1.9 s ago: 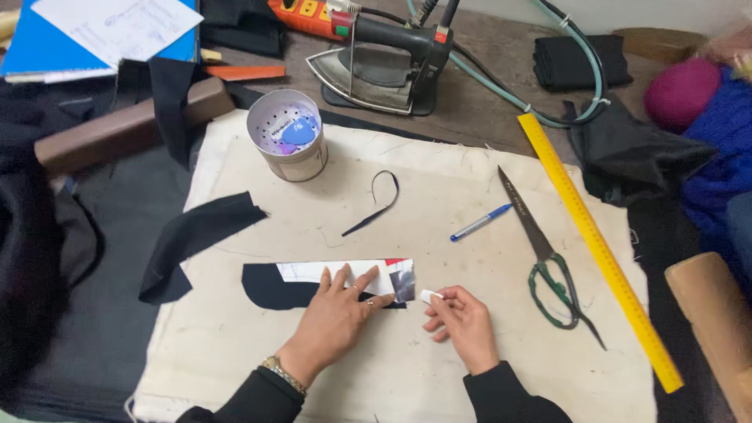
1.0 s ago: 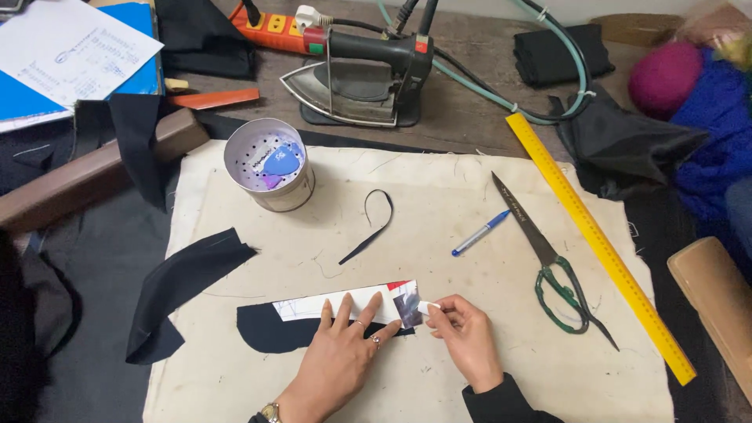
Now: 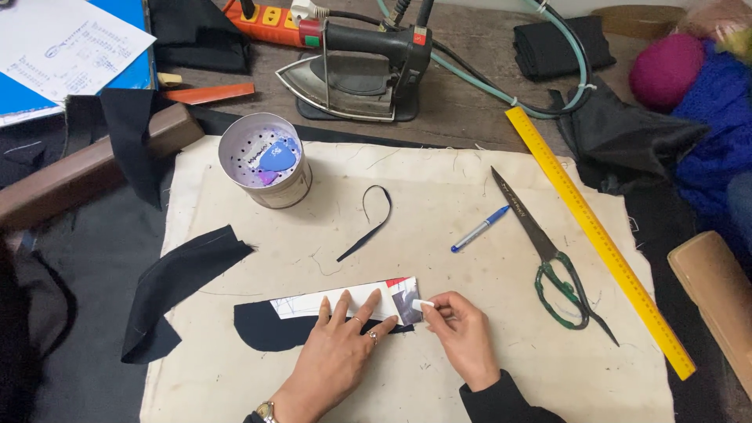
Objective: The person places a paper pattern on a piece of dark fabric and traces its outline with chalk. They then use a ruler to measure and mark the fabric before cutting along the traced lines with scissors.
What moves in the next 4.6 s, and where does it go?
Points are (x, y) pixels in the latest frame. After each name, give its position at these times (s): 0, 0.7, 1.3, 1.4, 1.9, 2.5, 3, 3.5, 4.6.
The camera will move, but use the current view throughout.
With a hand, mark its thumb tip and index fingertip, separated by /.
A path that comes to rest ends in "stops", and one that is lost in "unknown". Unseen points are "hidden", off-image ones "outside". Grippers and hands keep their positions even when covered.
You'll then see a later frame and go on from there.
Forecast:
white tailor's chalk: (422, 305) (405, 322) (389, 322) (384, 322) (375, 321) (372, 322) (372, 321) (367, 319) (352, 316)
left hand: (365, 343)/(394, 316) (363, 330)/(393, 309) (358, 321)/(381, 306) (356, 321)/(379, 307) (349, 319)/(371, 303) (348, 322)/(357, 310) (326, 315)/(358, 310) (335, 308)/(358, 307) (322, 305)/(357, 306)
right hand: (424, 307)/(426, 312) (411, 326)/(403, 318) (396, 326)/(389, 320) (391, 325)/(385, 321) (381, 323)/(377, 318) (379, 325)/(374, 320) (378, 325)/(372, 318) (372, 321)/(366, 316) (358, 320)/(352, 315)

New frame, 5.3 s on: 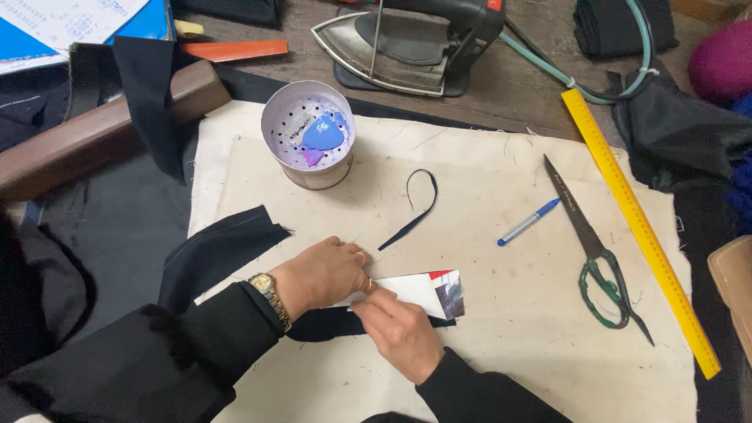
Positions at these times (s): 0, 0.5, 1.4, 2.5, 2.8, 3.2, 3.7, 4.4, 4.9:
white paper pattern piece: (384, 291) (384, 293) (391, 291) (394, 300) (398, 299) (402, 297) stops
white tailor's chalk: (350, 309) (315, 312) (491, 292) (464, 296) (468, 298) (473, 294) (477, 290) stops
left hand: (351, 287)/(356, 294) (348, 302)/(391, 298) (354, 279)/(399, 294) (367, 324)/(397, 298) (381, 328)/(401, 301) (396, 331)/(408, 301) stops
right hand: (365, 306)/(354, 309) (325, 307)/(323, 311) (497, 292)/(495, 296) (465, 296)/(473, 305) (469, 297)/(479, 307) (473, 294)/(484, 304) (476, 290)/(488, 299) stops

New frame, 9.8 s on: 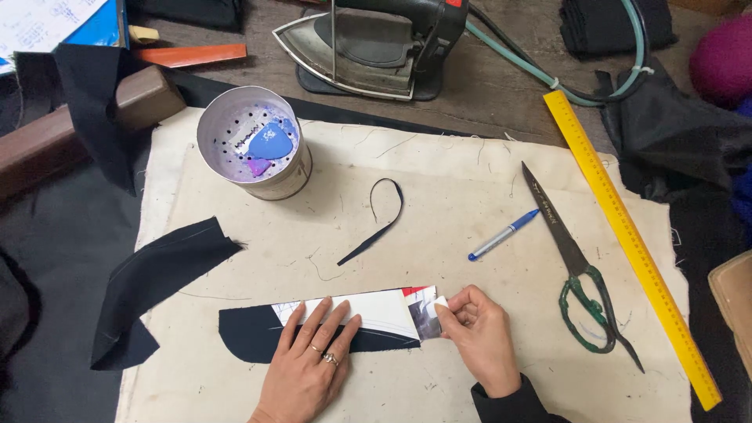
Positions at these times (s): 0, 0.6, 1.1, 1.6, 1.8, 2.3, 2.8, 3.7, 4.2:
white tailor's chalk: (438, 305) (438, 305) (439, 306) (441, 303) (442, 302) (441, 302) (424, 334) (402, 335) (440, 343)
left hand: (349, 348)/(360, 315) (349, 349)/(359, 316) (348, 348)/(359, 315) (329, 334)/(351, 312) (328, 331)/(351, 311) (336, 303)/(389, 318) (344, 295)/(398, 324) (342, 293)/(398, 323) (352, 296)/(406, 322)
right hand: (436, 306)/(448, 317) (436, 306)/(448, 316) (436, 306)/(449, 316) (439, 303)/(452, 314) (440, 304)/(454, 315) (438, 304)/(451, 314) (422, 341)/(428, 338) (404, 340)/(406, 336) (441, 346)/(441, 339)

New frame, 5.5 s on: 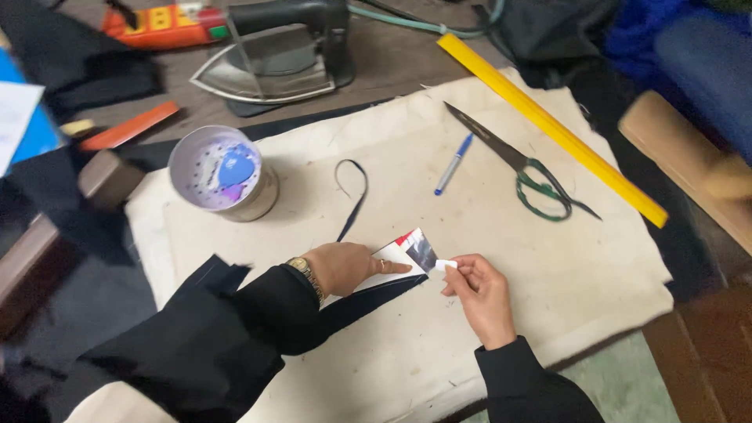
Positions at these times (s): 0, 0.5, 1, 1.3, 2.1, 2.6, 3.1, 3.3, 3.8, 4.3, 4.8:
white tailor's chalk: (445, 266) (420, 271) (417, 273) (416, 275) (391, 294) (391, 288) (385, 289) (368, 296) (333, 308) (347, 341) (408, 292)
left hand: (350, 279)/(409, 268) (355, 276)/(407, 267) (355, 276)/(407, 270) (353, 278)/(406, 270) (353, 271)/(410, 270) (357, 277)/(406, 270) (356, 283)/(401, 272) (356, 289)/(404, 271) (354, 282)/(410, 269) (359, 267)/(398, 277) (354, 274)/(379, 278)
right hand: (449, 271)/(450, 265) (423, 274)/(418, 266) (423, 277)/(416, 272) (422, 278)/(415, 273) (393, 297)/(398, 292) (386, 288)/(397, 288) (377, 287)/(386, 288) (360, 299)/(367, 291) (326, 312)/(335, 307) (339, 346)/(335, 340) (411, 296)/(407, 288)

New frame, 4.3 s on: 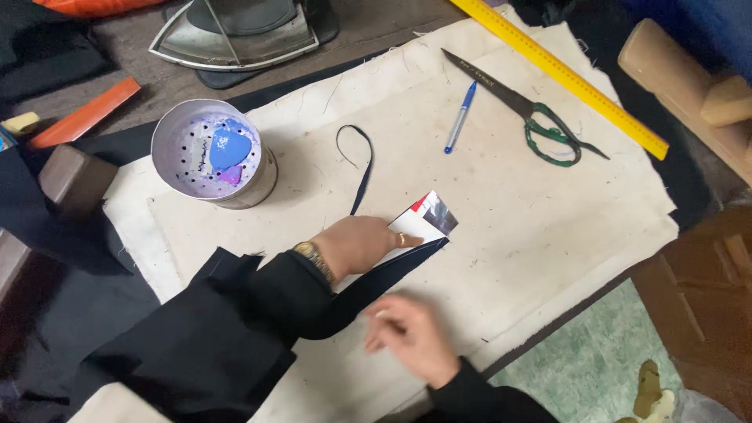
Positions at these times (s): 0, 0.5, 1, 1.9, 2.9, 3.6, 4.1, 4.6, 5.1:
white paper pattern piece: (390, 239) (387, 239) (389, 238) (389, 238) (387, 241) (387, 243) (347, 221) stops
white tailor's chalk: (382, 317) (434, 258) (400, 257) (426, 243) (448, 236) (449, 206) (435, 236) (413, 247) (422, 244)
left hand: (379, 241)/(420, 245) (376, 248)/(401, 249) (372, 251)/(388, 249) (371, 262)/(391, 248) (373, 253)/(419, 240) (376, 264)/(383, 237) (406, 287)/(401, 258) (443, 296)/(421, 278) (457, 294)/(436, 280)
right hand: (374, 324)/(368, 318) (439, 262)/(433, 255) (400, 259)/(397, 259) (430, 249)/(427, 252) (451, 242)/(446, 234) (455, 208)/(449, 201) (438, 234)/(443, 235) (416, 243)/(417, 243) (425, 240)/(428, 242)

